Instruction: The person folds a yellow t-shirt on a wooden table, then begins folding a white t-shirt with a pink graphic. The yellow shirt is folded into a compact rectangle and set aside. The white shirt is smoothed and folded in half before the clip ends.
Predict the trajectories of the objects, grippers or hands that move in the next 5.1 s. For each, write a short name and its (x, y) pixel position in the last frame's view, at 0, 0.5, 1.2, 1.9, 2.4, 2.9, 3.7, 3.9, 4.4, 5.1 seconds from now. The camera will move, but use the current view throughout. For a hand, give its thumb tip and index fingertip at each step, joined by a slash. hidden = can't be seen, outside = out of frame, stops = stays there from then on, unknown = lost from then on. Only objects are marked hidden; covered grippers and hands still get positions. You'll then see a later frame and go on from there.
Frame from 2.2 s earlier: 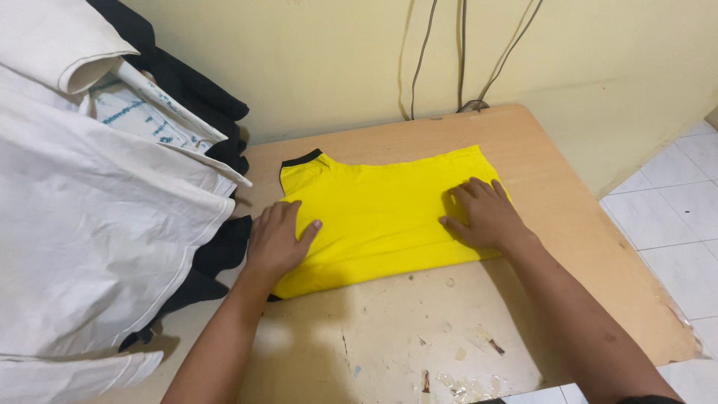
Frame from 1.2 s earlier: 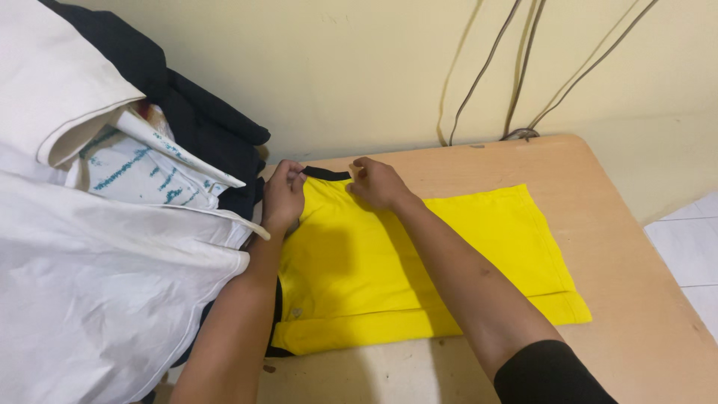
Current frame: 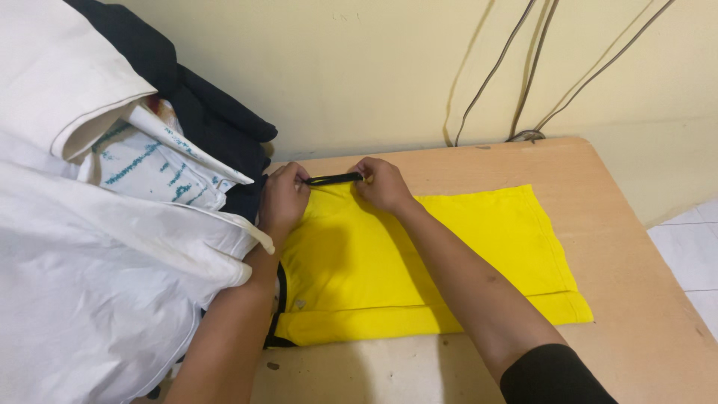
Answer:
left hand: (305, 185)/(304, 177) (303, 203)/(310, 195) (325, 210)/(328, 194) (324, 204)/(326, 198) (321, 215)/(330, 209) (323, 228)/(327, 224) (377, 247)/(368, 207) (349, 242)/(343, 207) (317, 226)/(322, 211) (312, 238)/(318, 230)
right hand: (355, 184)/(355, 174) (364, 203)/(358, 195) (381, 217)/(376, 190) (500, 212)/(500, 200) (532, 209)/(531, 202) (541, 216)/(535, 211) (483, 242)/(485, 204) (502, 238)/(506, 202) (508, 217)/(501, 204) (529, 232)/(528, 225)

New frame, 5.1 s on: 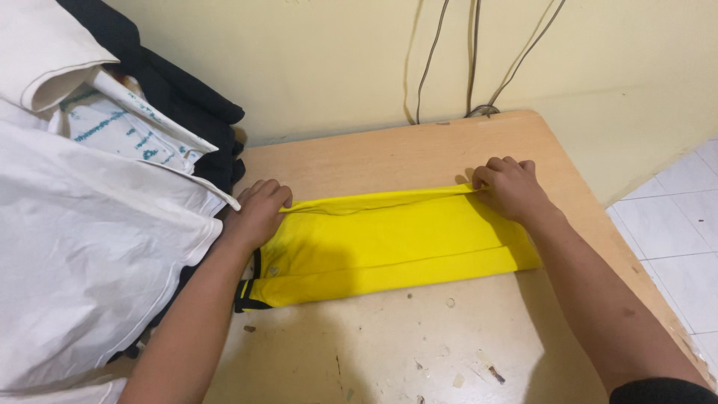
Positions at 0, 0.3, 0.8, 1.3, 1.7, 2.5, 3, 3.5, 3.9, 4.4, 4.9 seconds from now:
yellow t-shirt with black trim: (387, 241) (387, 243) (385, 244) (387, 242) (385, 242) (387, 240) (386, 219) (385, 223) stops
left hand: (281, 213)/(286, 204) (279, 228)/(286, 218) (302, 223)/(302, 218) (365, 241)/(365, 203) (331, 243)/(328, 208) (287, 219)/(291, 208) (278, 204)/(281, 195) (275, 225)/(279, 218) (294, 222)/(298, 218) (352, 239)/(339, 202) (320, 240)/(308, 203)
right hand: (480, 194)/(480, 188) (484, 199)/(480, 195) (471, 205)/(467, 197) (391, 239)/(386, 206) (437, 228)/(436, 193) (472, 197)/(472, 189) (482, 189)/(481, 181) (491, 210)/(488, 205) (469, 208)/(468, 196) (411, 232)/(419, 196) (453, 218)/(461, 187)

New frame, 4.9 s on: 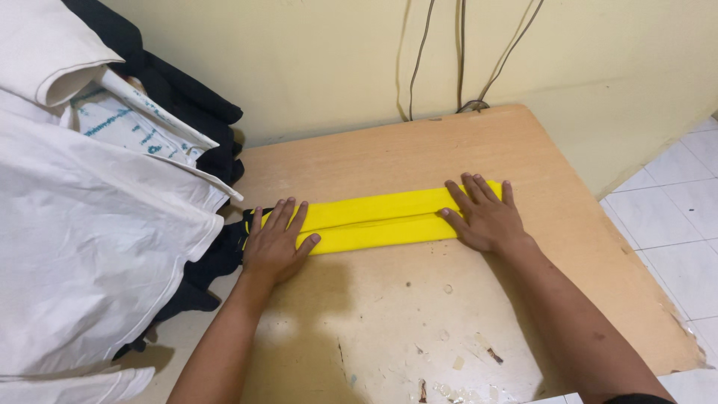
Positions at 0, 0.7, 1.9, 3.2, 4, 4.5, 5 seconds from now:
yellow t-shirt with black trim: (377, 221) (379, 220) (382, 223) (355, 223) (335, 222) (345, 225) (343, 222)
left hand: (316, 237)/(303, 201) (316, 234)/(303, 201) (452, 238)/(443, 199) (384, 223)/(381, 197) (379, 225)/(380, 194) (403, 238)/(406, 219) (402, 237)/(397, 215)
right hand: (444, 212)/(452, 181) (477, 190)/(501, 185) (480, 182)/(503, 184) (431, 192)/(441, 175) (424, 207)/(421, 183) (428, 210)/(447, 198) (418, 213)/(436, 189)

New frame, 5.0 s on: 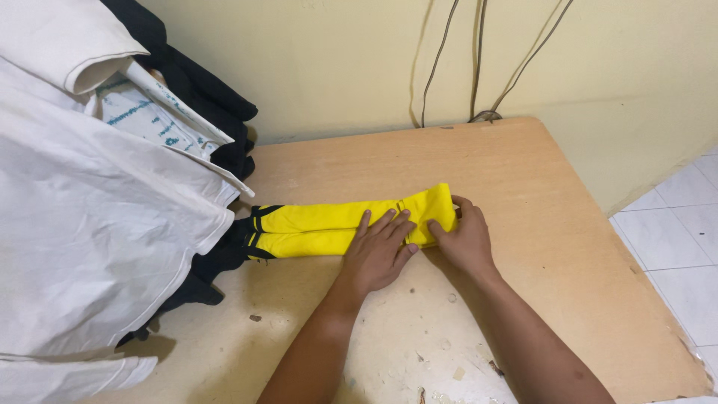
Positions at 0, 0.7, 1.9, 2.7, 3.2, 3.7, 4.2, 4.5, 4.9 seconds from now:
yellow t-shirt with black trim: (357, 227) (369, 220) (351, 226) (352, 224) (351, 223) (349, 215) (366, 203) (361, 202) (352, 205)
left hand: (415, 245)/(411, 222) (388, 250)/(374, 217) (354, 235)/(354, 205) (369, 238)/(365, 208) (367, 237)/(363, 207) (354, 228)/(338, 199) (351, 228)/(337, 202) (349, 228)/(335, 202) (337, 229)/(321, 205)
right hand: (432, 222)/(451, 199) (426, 215)/(446, 182) (398, 240)/(392, 204) (391, 234)/(397, 204) (390, 225)/(418, 207) (382, 202)/(399, 176) (398, 197)/(417, 169) (376, 201)/(399, 170) (371, 213)/(380, 178)

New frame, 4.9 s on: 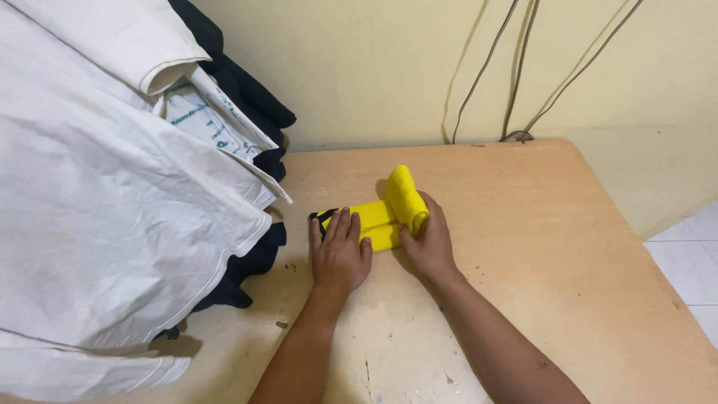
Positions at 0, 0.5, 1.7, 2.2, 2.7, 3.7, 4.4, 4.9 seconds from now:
yellow t-shirt with black trim: (384, 217) (368, 220) (363, 226) (362, 226) (367, 232) (381, 239) (385, 236) (389, 232)
left hand: (366, 239)/(352, 214) (343, 232)/(339, 207) (319, 225)/(313, 210) (317, 224)/(317, 209) (314, 227)/(322, 206) (355, 249)/(358, 239) (364, 253)/(363, 237) (372, 255)/(368, 234)
right hand: (403, 227)/(416, 193) (390, 244)/(389, 204) (368, 257)/(377, 221) (352, 269)/(365, 226) (359, 273)/(376, 229) (384, 296)/(384, 236) (401, 292)/(394, 238) (396, 277)/(397, 241)

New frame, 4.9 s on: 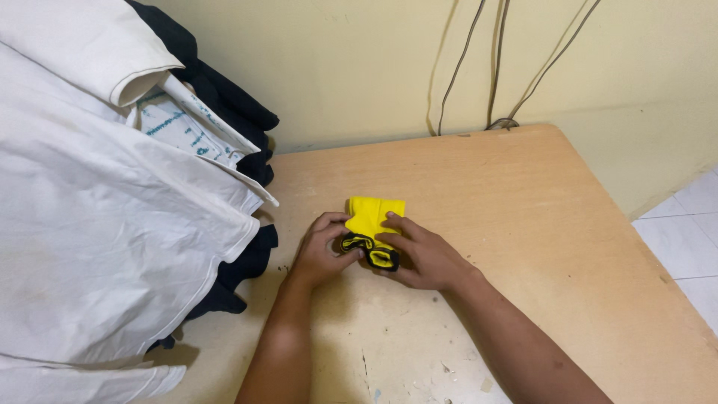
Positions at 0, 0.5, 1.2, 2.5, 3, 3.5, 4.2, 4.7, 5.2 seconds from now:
yellow t-shirt with black trim: (374, 229) (376, 227) (375, 228) (374, 231) (389, 213) (377, 219) (383, 229) stops
left hand: (359, 253)/(353, 232) (361, 240)/(348, 216) (363, 240)/(340, 201) (363, 242)/(354, 214) (357, 226)/(340, 198) (327, 208)/(327, 197) (379, 241)/(368, 211) (377, 241)/(369, 221) (367, 236)/(368, 223)
right hand: (383, 272)/(381, 237) (389, 245)/(392, 223) (389, 233)/(407, 216) (393, 228)/(389, 219) (403, 214)/(409, 204) (398, 243)/(398, 220) (401, 235)/(401, 204) stops

